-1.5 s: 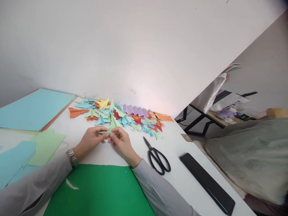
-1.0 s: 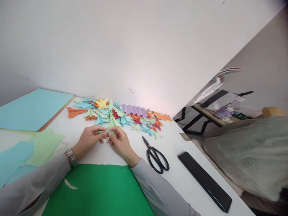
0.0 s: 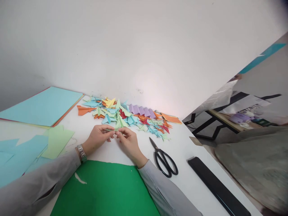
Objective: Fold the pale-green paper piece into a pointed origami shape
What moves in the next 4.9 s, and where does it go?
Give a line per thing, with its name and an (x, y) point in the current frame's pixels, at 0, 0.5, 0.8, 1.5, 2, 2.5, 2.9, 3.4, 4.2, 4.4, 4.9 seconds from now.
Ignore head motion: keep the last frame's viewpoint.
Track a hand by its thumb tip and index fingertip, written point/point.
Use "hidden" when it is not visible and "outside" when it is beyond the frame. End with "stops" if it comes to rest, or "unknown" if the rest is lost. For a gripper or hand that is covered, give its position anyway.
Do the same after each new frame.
right hand: (116, 131)/(116, 132) (115, 133)/(118, 131) (115, 133)/(119, 131) (115, 134)/(118, 132) (115, 133)/(118, 131) (116, 133)/(119, 130) (117, 135)/(119, 130) stops

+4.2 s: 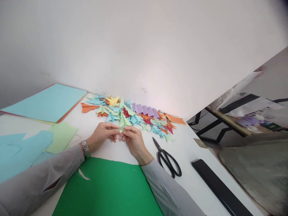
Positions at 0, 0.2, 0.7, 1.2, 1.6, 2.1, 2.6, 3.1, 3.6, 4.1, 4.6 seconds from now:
left hand: (122, 131)/(120, 130) (122, 131)/(120, 129) (122, 131)/(121, 130) (119, 130)/(121, 127) (121, 130)/(122, 127) (120, 129)/(121, 127) (119, 129)/(120, 125) (119, 128)/(120, 126) (117, 127)/(120, 126) (121, 129)/(121, 127) (120, 129)/(121, 127)

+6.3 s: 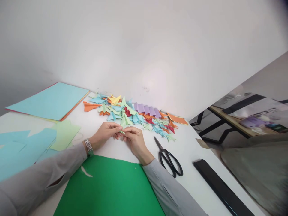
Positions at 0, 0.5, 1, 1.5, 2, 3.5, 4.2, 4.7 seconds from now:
left hand: (125, 128)/(123, 132) (125, 131)/(122, 130) (125, 133)/(122, 129) (125, 132)/(121, 127) (125, 132)/(121, 126) (124, 127)/(120, 126) stops
right hand: (123, 133)/(123, 131) (123, 133)/(127, 127) (123, 133)/(125, 130) (123, 129)/(124, 130) (124, 127)/(124, 131) (121, 127)/(122, 137) stops

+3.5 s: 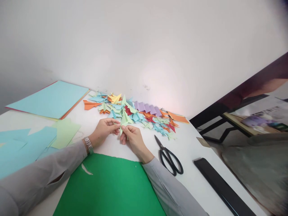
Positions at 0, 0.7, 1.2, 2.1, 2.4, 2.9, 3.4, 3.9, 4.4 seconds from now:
left hand: (124, 125)/(121, 124) (123, 124)/(120, 124) (123, 124)/(120, 122) (123, 126)/(119, 131) (123, 125)/(119, 131) (123, 124)/(120, 130) (122, 123)/(119, 129) (120, 120)/(119, 129) (120, 119)/(118, 128)

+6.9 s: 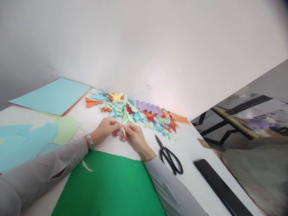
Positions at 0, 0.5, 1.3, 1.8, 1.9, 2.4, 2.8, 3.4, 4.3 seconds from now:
left hand: (125, 125)/(121, 129) (125, 125)/(119, 128) (120, 119)/(121, 125) (120, 117)/(118, 123) (121, 118)/(118, 124) (124, 120)/(120, 127) (126, 126)/(120, 131) stops
right hand: (123, 125)/(124, 131) (123, 125)/(125, 130) (126, 123)/(128, 127) (126, 123)/(128, 127) (126, 123)/(128, 127) (125, 123)/(126, 129) (123, 125)/(124, 131) (125, 125)/(126, 131) (124, 125)/(124, 134)

